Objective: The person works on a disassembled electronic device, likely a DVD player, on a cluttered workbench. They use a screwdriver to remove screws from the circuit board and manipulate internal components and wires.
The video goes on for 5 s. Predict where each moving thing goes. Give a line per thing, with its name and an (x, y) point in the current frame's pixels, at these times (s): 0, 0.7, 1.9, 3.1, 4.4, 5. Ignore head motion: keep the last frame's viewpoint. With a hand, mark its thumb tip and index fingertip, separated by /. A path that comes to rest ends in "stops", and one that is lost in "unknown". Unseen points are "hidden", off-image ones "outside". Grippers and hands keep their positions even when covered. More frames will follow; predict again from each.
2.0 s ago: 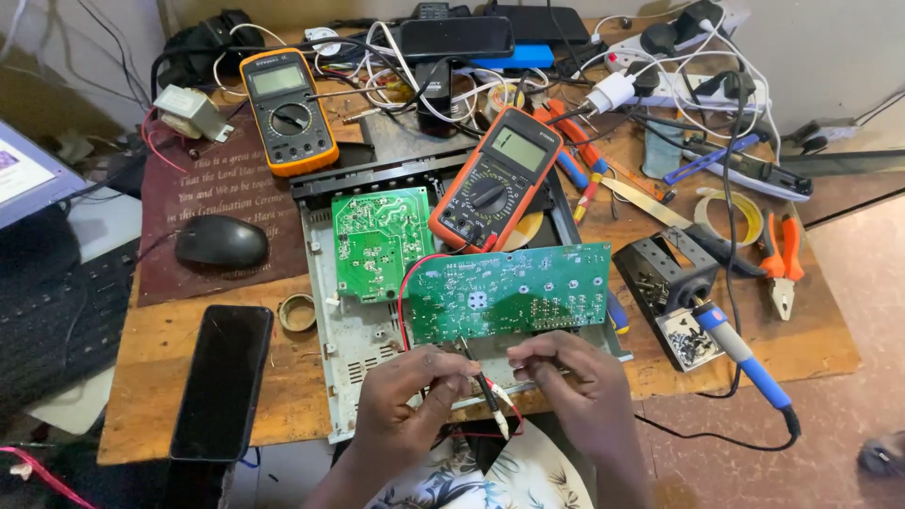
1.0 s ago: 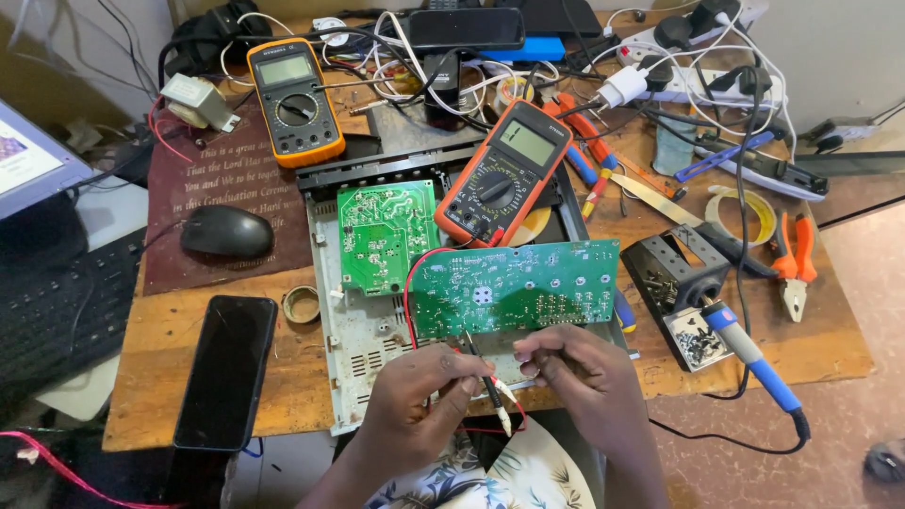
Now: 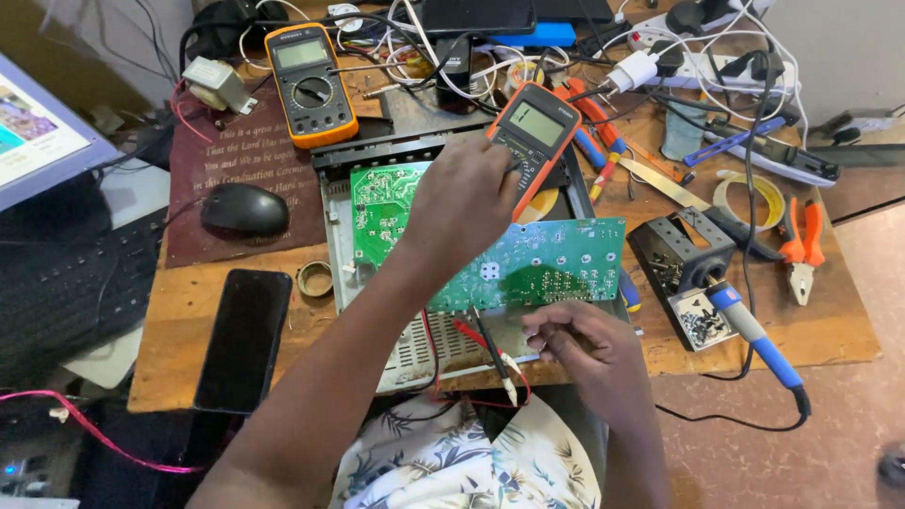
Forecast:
red-orange multimeter: (525, 148) (531, 146) (507, 162) stops
left hand: (512, 167)/(496, 191) (494, 163)/(498, 170) (255, 354)/(214, 320) (274, 379)/(200, 330) (433, 364)/(432, 347) (439, 285)/(424, 225)
right hand: (549, 327)/(528, 325) (555, 335)/(536, 330) (580, 375)/(549, 365) (579, 324)/(552, 308) (590, 330)/(560, 314) (602, 274)/(630, 226)

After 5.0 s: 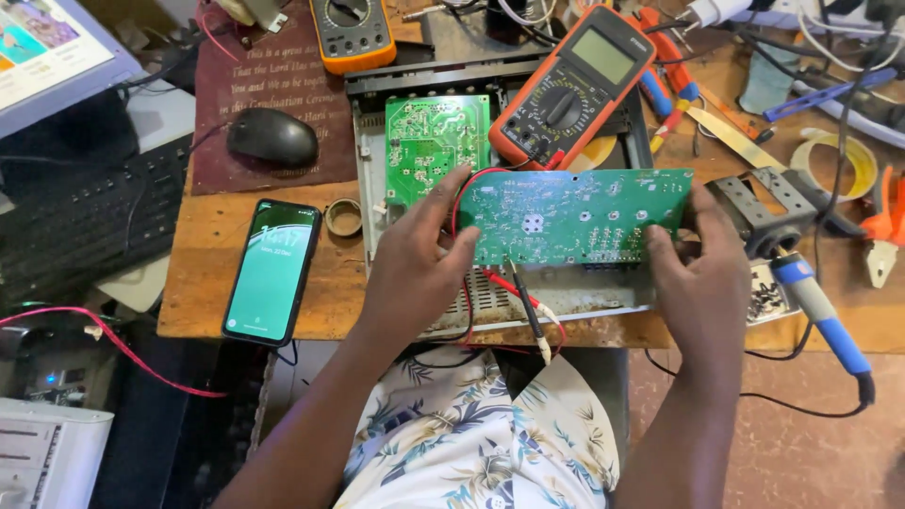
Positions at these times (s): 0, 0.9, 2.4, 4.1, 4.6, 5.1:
long green main circuit board: (573, 218) (631, 250) (372, 167) (451, 265) (432, 266) (391, 302)
red-orange multimeter: (573, 91) (573, 91) (573, 91) hidden hidden outside
black multimeter probe: (527, 308) hidden hidden hidden hidden (584, 317)
left hand: (477, 230)/(466, 162) (502, 227)/(520, 232) (331, 209)/(356, 175) (406, 292)/(395, 250) (375, 259)/(394, 253) (315, 363)/(348, 313)
right hand: (656, 232)/(695, 180) (759, 299)/(760, 282) (516, 306)/(504, 275) unknown

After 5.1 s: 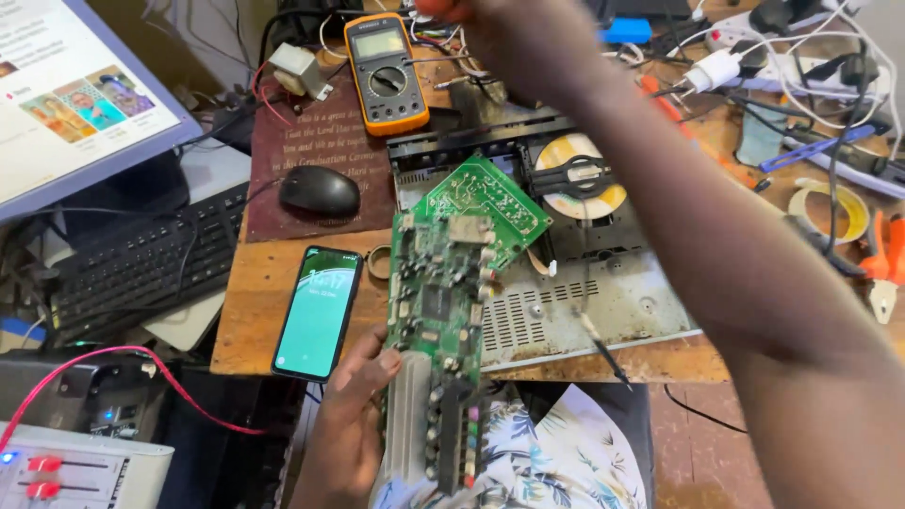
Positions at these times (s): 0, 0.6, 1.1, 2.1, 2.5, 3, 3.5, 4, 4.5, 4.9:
long green main circuit board: (437, 344) (438, 365) (449, 364) (426, 347) (413, 360) (419, 347) (427, 339) (429, 334) (429, 331) (516, 309)
small green and yellow power board: (484, 205) (484, 205) (484, 205) (484, 205) (468, 205) (499, 154) (563, 122) (573, 120) stops
red-orange multimeter: (441, 7) (408, 59) (423, 81) stops
red multimeter probe: hidden (402, 77) (460, 72) (465, 102) stops
pale ribbon cable: (540, 264) (540, 264) (540, 264) (540, 264) (540, 264) (540, 264) (540, 264) (540, 264) (505, 263) (486, 167)
left hand: (371, 399)/(404, 354) (391, 370)/(397, 340) (404, 364)/(393, 338) (386, 354)/(384, 328) (370, 366)/(366, 344) (374, 357)/(376, 331) (391, 349)/(375, 320) (394, 343)/(374, 318) (395, 338)/(389, 315) (497, 313)/(474, 275)
right hand: (453, 4)/(433, 6) (443, 113)/(404, 105) (469, 103)/(440, 54) (588, 203)/(582, 205) (471, 289)/(458, 221) (552, 129)/(544, 147) (618, 121)/(606, 116) (598, 170)/(586, 153) (504, 208)/(506, 209) (615, 226)/(597, 221)

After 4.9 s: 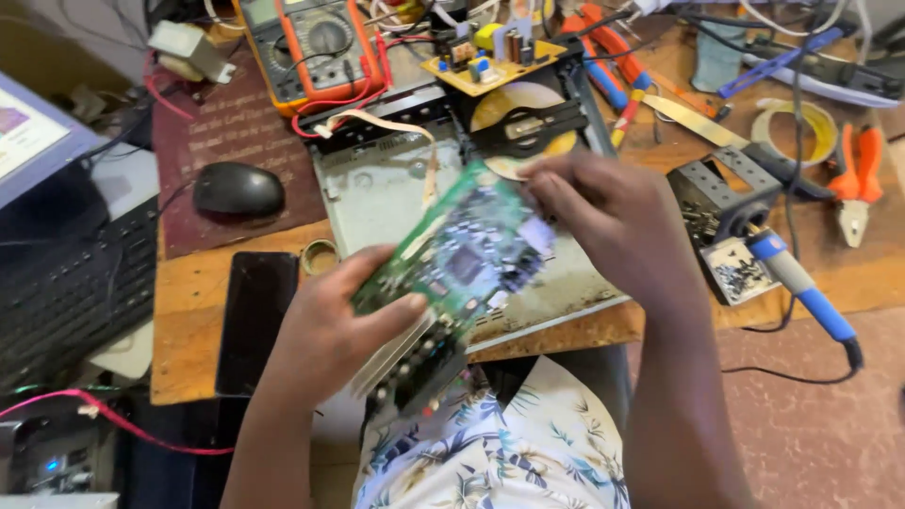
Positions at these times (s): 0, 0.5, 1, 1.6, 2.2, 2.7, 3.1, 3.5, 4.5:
long green main circuit board: (445, 290) (513, 272) (521, 282) (523, 282) (527, 280) (540, 279) (528, 291) (524, 292) (504, 306)
blue and yellow screwdriver: (660, 235) (660, 235) (660, 235) (660, 235) (660, 235) (660, 235) (660, 235) (646, 212) (748, 248)
left hand: (423, 299)/(404, 255) (510, 276)/(514, 222) (527, 269)/(531, 224) (522, 277)/(526, 238) (517, 280)/(515, 249) (535, 309)/(514, 250) (502, 316)/(505, 267) (497, 317)/(504, 270) (455, 259)/(466, 232)
right hand: (539, 183)/(522, 179) (613, 257)/(616, 210) (635, 296)/(635, 270) (634, 238)/(620, 199) (608, 202)/(608, 167) (605, 199)/(601, 179) (585, 235)/(584, 218) (660, 235)/(654, 210) (769, 252)/(780, 179)

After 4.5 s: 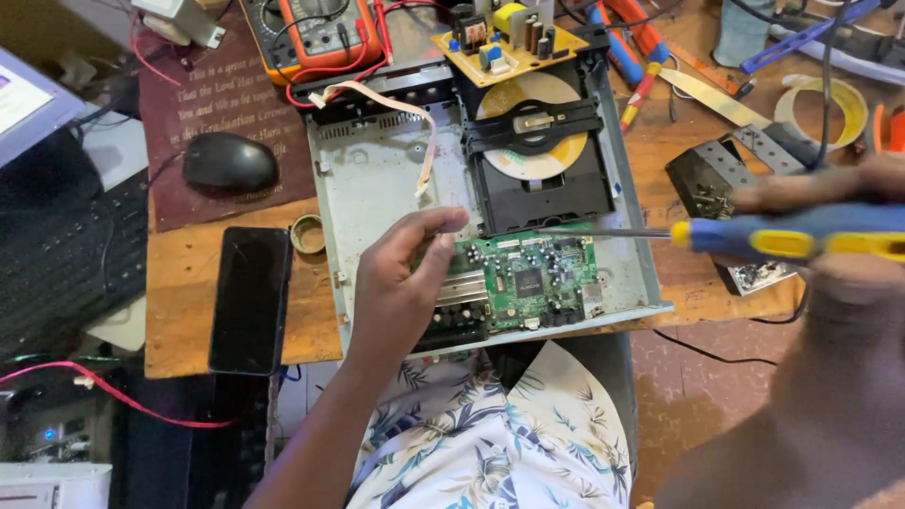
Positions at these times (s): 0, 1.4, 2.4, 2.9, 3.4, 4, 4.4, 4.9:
blue and yellow screwdriver: (771, 236) (536, 121) (502, 148) (484, 164) (525, 138) (528, 143) (536, 127) (648, 103)
left hand: (452, 240)/(464, 212) (491, 218)/(501, 197) (488, 211)/(493, 187) (487, 218)/(486, 221) (464, 231)/(475, 218) (450, 238)/(471, 228) (458, 236)/(473, 223) (459, 224)/(465, 216)
right hand: (797, 241)/(812, 158) (484, 204)/(465, 139) (475, 201)/(479, 178) (483, 203)/(482, 218) (488, 198)/(484, 204) (492, 204)/(480, 190) (500, 194)/(481, 181) (550, 176)/(540, 157)

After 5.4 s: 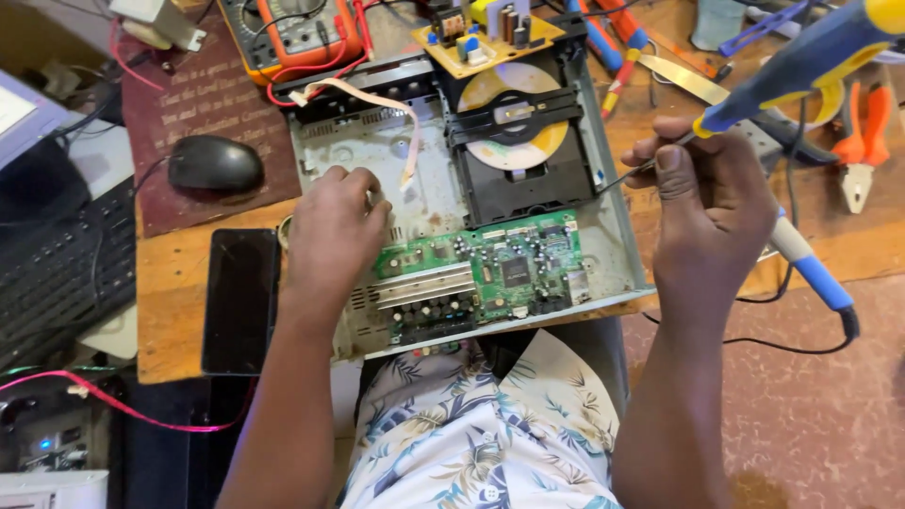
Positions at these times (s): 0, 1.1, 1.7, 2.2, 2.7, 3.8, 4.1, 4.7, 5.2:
blue and yellow screwdriver: (778, 78) (710, 91) (743, 101) (733, 93) (732, 82) (719, 90) (802, 75) (872, 79) (606, 146)
left hand: (378, 201)/(372, 200) (499, 224)/(477, 182) (500, 223)/(480, 179) (501, 222)/(481, 177) (496, 226)/(475, 174) (493, 223)/(479, 177) (490, 220)/(482, 181) (472, 216)/(479, 207) (470, 219)/(465, 211)
right hand: (670, 142)/(662, 135) (630, 152)/(640, 148) (659, 124)/(701, 116) (680, 136)/(658, 118) (661, 134)/(663, 97) (651, 152)/(649, 135) (702, 138)/(686, 118) (703, 165)/(675, 140) (609, 189)/(607, 176)

